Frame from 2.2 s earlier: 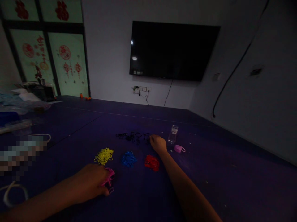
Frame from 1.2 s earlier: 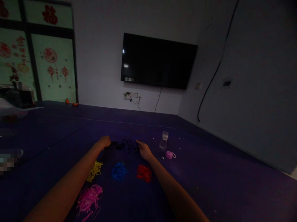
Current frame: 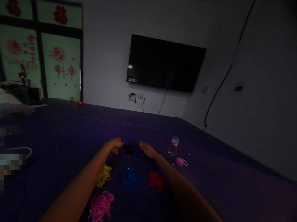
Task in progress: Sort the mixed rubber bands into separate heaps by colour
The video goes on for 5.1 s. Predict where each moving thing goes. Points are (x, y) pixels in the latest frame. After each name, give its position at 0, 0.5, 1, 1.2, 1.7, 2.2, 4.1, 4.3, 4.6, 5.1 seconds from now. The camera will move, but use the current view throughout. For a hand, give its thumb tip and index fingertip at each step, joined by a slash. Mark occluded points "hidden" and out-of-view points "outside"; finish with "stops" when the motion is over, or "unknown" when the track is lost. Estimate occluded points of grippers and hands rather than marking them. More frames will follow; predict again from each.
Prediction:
heap of black rubber bands: (132, 149) (130, 148) (139, 152) (134, 150) (128, 150) (131, 153) (139, 144) (142, 145) (138, 209) (136, 219)
left hand: (127, 144)/(125, 147) (131, 142)/(130, 144) (136, 151)/(137, 150) (132, 141)/(133, 139) (124, 128)/(125, 124) (123, 122)/(122, 116) (117, 120)/(120, 116) (118, 126)/(122, 122) (118, 126)/(121, 122) (116, 125)/(120, 121)
right hand: (140, 144)/(139, 142) (131, 143)/(129, 143) (143, 149)/(144, 146) (138, 146)/(138, 143) (124, 158)/(123, 150) (131, 164)/(127, 147) (135, 140)/(138, 145) (138, 141)/(143, 148) (127, 205)/(136, 218) outside/(128, 221)

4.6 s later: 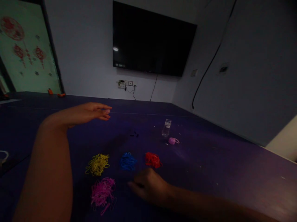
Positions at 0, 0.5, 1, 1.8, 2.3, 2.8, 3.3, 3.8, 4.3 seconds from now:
heap of black rubber bands: (138, 187) (137, 195) (140, 193) (143, 190) stops
right hand: (128, 185)/(138, 193) (131, 198)/(130, 197) outside/(122, 194) (138, 179)/(129, 162) (132, 137)/(136, 136) (134, 137)/(131, 137) (136, 137)/(133, 136) (136, 139)/(131, 137) (134, 137)/(131, 138)

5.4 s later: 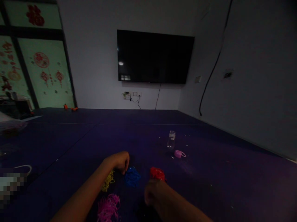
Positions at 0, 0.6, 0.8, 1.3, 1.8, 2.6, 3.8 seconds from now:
heap of black rubber bands: (145, 210) (145, 210) (145, 210) (145, 210) (145, 210) (145, 210) (136, 186)
heap of pink rubber bands: (109, 207) (109, 207) (109, 207) (109, 207) (109, 207) (109, 207) (121, 184)
heap of yellow rubber bands: (108, 181) (108, 181) (108, 181) (108, 181) (108, 181) (108, 181) (113, 169)
heap of red rubber bands: (157, 175) (157, 175) (157, 175) (157, 175) (157, 175) (157, 175) (157, 168)
left hand: (122, 175)/(126, 174) (127, 176)/(131, 181) (142, 206)/(145, 213) outside (140, 215)/(131, 196) (126, 197)/(119, 169) (130, 183)/(123, 164)
right hand: (150, 197)/(145, 202) (160, 166)/(154, 164) (165, 165)/(159, 161) (156, 179)/(151, 166) (153, 204)/(147, 170) (155, 191)/(152, 163) (132, 194)/(143, 159)

